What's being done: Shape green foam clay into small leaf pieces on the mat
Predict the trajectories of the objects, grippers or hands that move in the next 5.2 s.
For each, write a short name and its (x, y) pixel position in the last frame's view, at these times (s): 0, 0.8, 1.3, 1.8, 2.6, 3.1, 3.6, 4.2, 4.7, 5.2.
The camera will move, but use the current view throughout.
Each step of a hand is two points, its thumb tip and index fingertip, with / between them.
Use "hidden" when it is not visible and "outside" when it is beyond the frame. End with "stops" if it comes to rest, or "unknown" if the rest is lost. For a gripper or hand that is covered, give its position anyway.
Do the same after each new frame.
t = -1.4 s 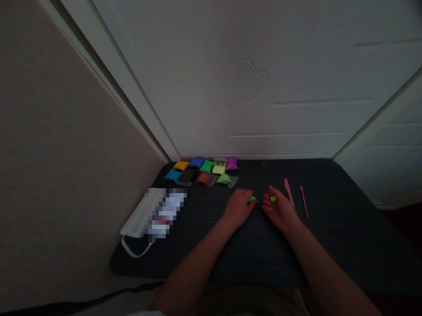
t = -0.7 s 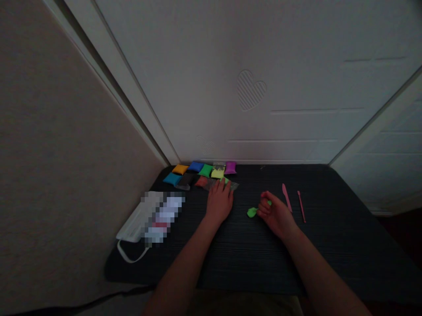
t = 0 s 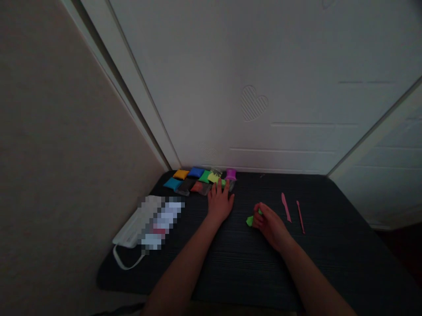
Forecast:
larger green clay lump: (250, 221) (250, 221) (250, 221) (250, 221) (244, 206) (247, 207) (247, 207) (247, 206) (246, 208) (245, 210)
small green clay piece: (260, 212) (259, 210) (258, 209) (257, 205) (257, 206) (255, 208) (260, 208) (259, 210) (231, 226) hidden
left hand: (233, 194)/(229, 180) (241, 210)/(245, 207) (241, 209)/(245, 208) (242, 210)/(246, 208) (244, 211)/(246, 201) (247, 213)/(249, 205) (247, 214)/(250, 206) (247, 212)/(249, 204) (226, 203)/(244, 201) (246, 239)/(241, 208)
right hand: (261, 204)/(256, 211) (259, 205)/(257, 200) (261, 203)/(257, 203) (260, 205)/(256, 200) (255, 208)/(255, 199) (258, 206)/(258, 202) (261, 204)/(258, 205) (260, 206)/(256, 210) (233, 241)/(226, 215) (219, 267)/(222, 221)

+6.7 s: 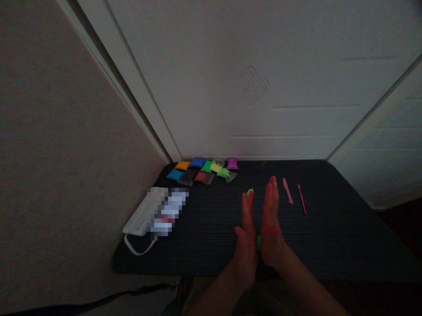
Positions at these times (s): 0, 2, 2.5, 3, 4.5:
larger green clay lump: (251, 191) (251, 191) (251, 191) (251, 191) (262, 183)
small green clay piece: (259, 241) hidden hidden hidden (246, 185)
right hand: (264, 236)/(265, 192) (249, 264)/(251, 213) (255, 249)/(254, 203) (235, 246)/(233, 209) (262, 187)/(259, 177)

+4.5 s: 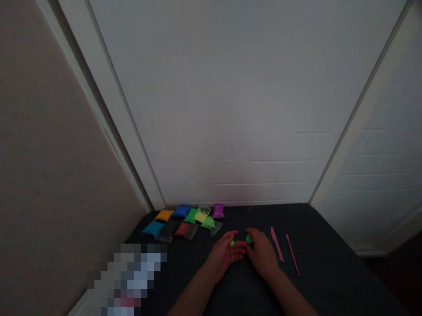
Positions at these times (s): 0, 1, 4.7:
left hand: (234, 235)/(238, 232) (232, 243)/(240, 238) unknown
right hand: (250, 242)/(246, 230) (237, 255)/(233, 246) (220, 301)/(220, 253)

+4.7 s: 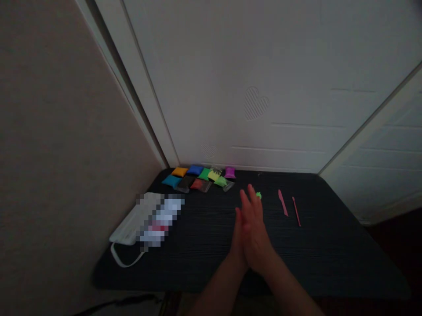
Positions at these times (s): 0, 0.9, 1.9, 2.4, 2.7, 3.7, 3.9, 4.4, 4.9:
small green clay piece: hidden (239, 218) (247, 211) (248, 209) (251, 209) (247, 205) stops
right hand: (242, 227)/(240, 197) (254, 215)/(251, 207) (249, 217)/(247, 210) (249, 214)/(247, 208) (251, 214)/(248, 207) (249, 211)/(244, 203) (248, 211)/(245, 202) (250, 210)/(247, 203) (251, 211)/(248, 203)

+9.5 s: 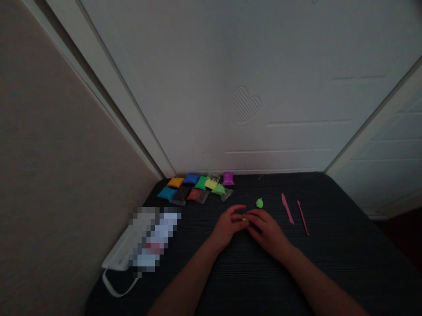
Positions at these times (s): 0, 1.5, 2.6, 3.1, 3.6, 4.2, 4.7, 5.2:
small green clay piece: (245, 219) (248, 234) (248, 234) (248, 234) (248, 234) hidden hidden hidden
left hand: (249, 224)/(246, 208) (221, 204)/(224, 202) (223, 205)/(225, 203) (235, 213)/(236, 208) (229, 209)/(230, 203) (225, 209)/(225, 202) (225, 209)/(225, 202) (231, 209)/(232, 204)
right hand: (250, 226)/(243, 218) (248, 205)/(242, 198) (242, 211)/(237, 205) (251, 202)/(246, 197) (249, 201)/(244, 196) (241, 204)/(240, 198) (240, 204)/(238, 196) (247, 208)/(244, 202)

